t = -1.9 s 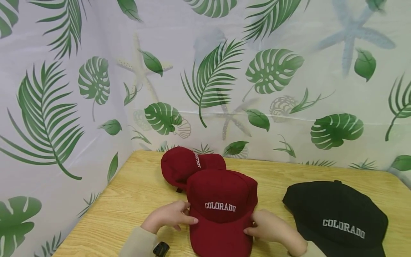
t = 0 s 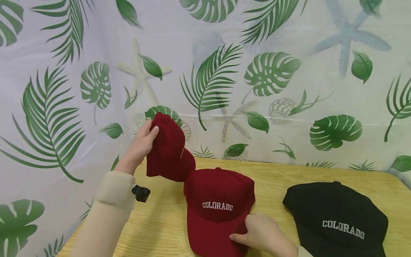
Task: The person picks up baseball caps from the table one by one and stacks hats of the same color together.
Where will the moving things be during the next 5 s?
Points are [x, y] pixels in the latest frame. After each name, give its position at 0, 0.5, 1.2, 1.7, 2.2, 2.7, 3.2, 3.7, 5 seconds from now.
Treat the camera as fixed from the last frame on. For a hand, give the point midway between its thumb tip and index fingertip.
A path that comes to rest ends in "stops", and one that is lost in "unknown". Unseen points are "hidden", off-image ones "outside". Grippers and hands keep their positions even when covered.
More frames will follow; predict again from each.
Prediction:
red Colorado baseball cap: [169, 148] [196, 168] [214, 189] [213, 193] [215, 197] [217, 204] [220, 205] [220, 207] [225, 201]
red Colorado baseball cap: [218, 209] [225, 225] [225, 245] [236, 249] [236, 249] hidden hidden hidden hidden
left hand: [171, 126] [188, 129] [206, 148] [203, 157] [202, 155] [205, 168] [199, 178] [201, 200] [209, 193]
right hand: [242, 230] [243, 228] [246, 211] [246, 207] [246, 204] [246, 206] [248, 210] stops

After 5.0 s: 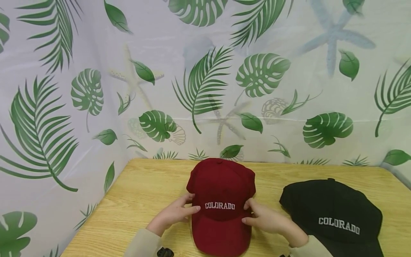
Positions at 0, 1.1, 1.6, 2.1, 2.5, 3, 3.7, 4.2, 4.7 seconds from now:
red Colorado baseball cap: [221, 203] [222, 207] [223, 199] [224, 208] [224, 208] [224, 208] [218, 206] [209, 196] [209, 196]
left hand: [205, 195] [216, 188] [218, 183] [219, 188] [207, 191] [203, 202] [204, 196] [193, 189] [195, 191]
right hand: [246, 208] [232, 190] [233, 183] [233, 189] [245, 184] [252, 202] [245, 201] [233, 193] [233, 196]

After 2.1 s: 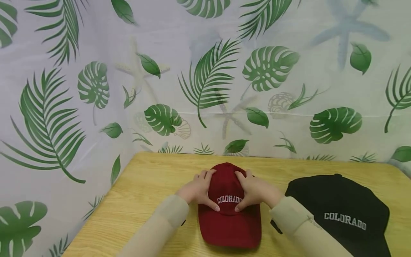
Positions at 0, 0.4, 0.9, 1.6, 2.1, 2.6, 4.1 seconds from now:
red Colorado baseball cap: [229, 203] [229, 202] [229, 202] [223, 200] [214, 191] stops
left hand: [224, 183] [212, 186] [208, 196] [209, 191] [199, 183] [201, 185] unknown
right hand: [238, 184] [250, 179] [257, 197] [250, 195] [238, 188] [238, 190] unknown

